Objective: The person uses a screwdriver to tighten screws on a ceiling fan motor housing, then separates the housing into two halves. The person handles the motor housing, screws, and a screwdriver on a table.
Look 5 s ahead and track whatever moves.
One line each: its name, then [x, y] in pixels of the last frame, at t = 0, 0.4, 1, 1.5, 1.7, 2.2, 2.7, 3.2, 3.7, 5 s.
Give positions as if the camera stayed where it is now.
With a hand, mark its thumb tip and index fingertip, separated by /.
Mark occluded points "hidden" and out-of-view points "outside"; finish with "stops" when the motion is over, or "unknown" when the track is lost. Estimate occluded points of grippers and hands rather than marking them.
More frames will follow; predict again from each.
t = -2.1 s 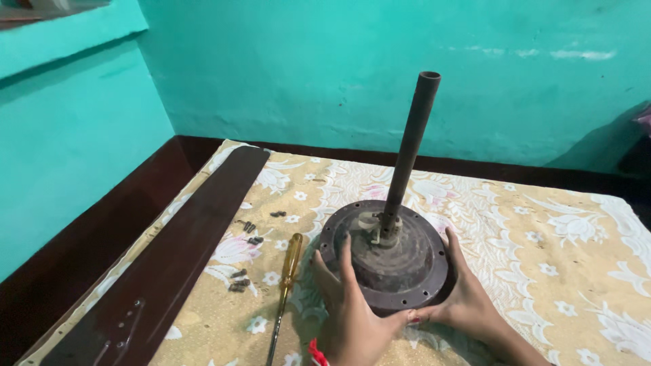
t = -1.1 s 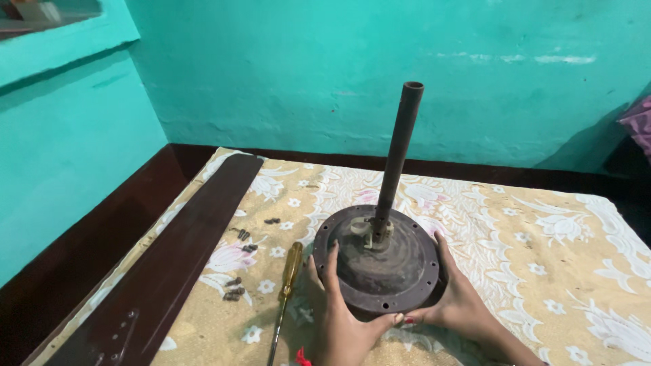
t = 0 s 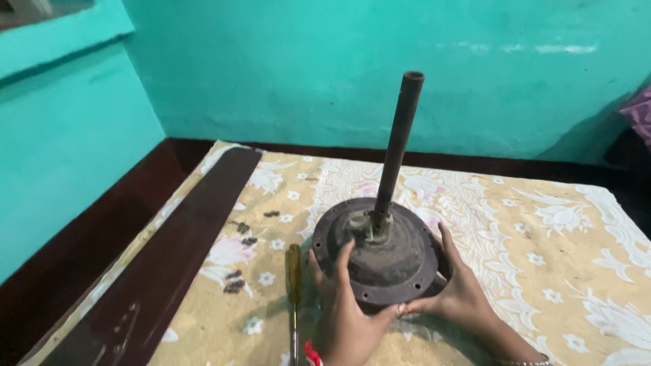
upper fan motor housing with rod: [376, 250] [379, 255] [381, 253] [381, 254] [377, 252] [379, 256] [378, 257] [379, 258] [379, 258] [386, 240]
left hand: [407, 316]/[347, 244] [346, 307]/[325, 202] [388, 319]/[338, 232] [350, 309]/[322, 201] [350, 310]/[327, 208] [352, 309]/[334, 219] [352, 309]/[337, 221] [352, 312]/[336, 226] [346, 310]/[331, 210] [361, 283]/[350, 198]
right hand: [405, 316]/[444, 217] [409, 313]/[440, 220] [407, 320]/[441, 219] [407, 315]/[447, 215] [408, 313]/[431, 226] [410, 312]/[426, 231] [409, 311]/[424, 232] [408, 318]/[424, 226] [401, 315]/[425, 221] [424, 285]/[427, 214]

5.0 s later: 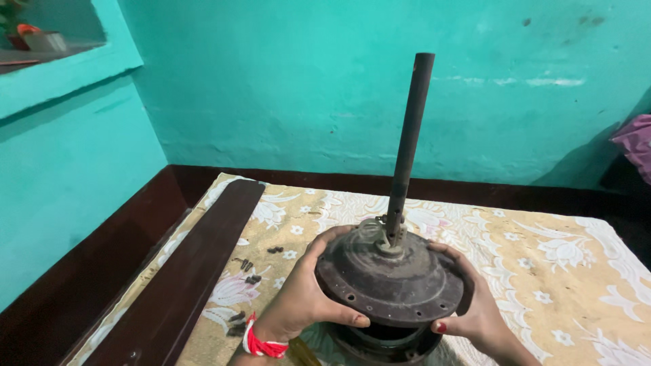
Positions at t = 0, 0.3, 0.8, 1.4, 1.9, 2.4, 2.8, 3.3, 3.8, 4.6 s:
upper fan motor housing with rod: [390, 272] [404, 259] [488, 254] [517, 270] [518, 262] [532, 262] stops
left hand: [366, 323]/[353, 230] [389, 294]/[371, 225] [495, 240]/[434, 218] [524, 237]/[449, 223] [502, 209]/[454, 215] [503, 204]/[471, 212] [506, 208]/[478, 207] [480, 211]/[463, 205] [402, 236]/[385, 224] [265, 259]/[238, 227]
right hand: [430, 322]/[430, 245] [465, 292]/[443, 239] [570, 259]/[530, 272] [599, 270]/[563, 300] [607, 261]/[563, 274] [630, 261]/[574, 257] [636, 267]/[571, 259] [634, 266]/[575, 256] [642, 271]/[617, 265] [396, 269]/[405, 223]

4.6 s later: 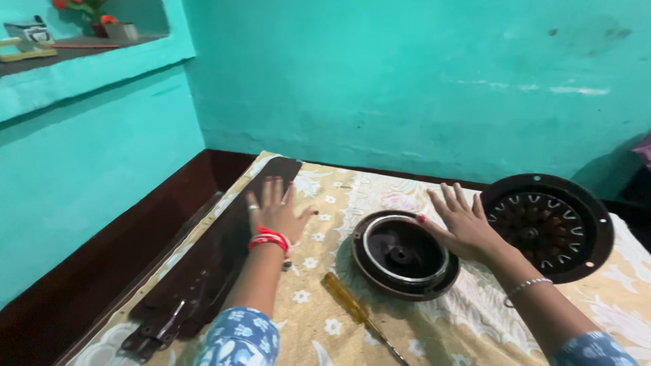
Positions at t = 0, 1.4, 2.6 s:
left hand: [311, 208]/[289, 182] [444, 217]/[422, 186] [492, 178]/[490, 203]
right hand: [421, 222]/[431, 188] [635, 214]/[575, 224] [599, 243]/[546, 250]

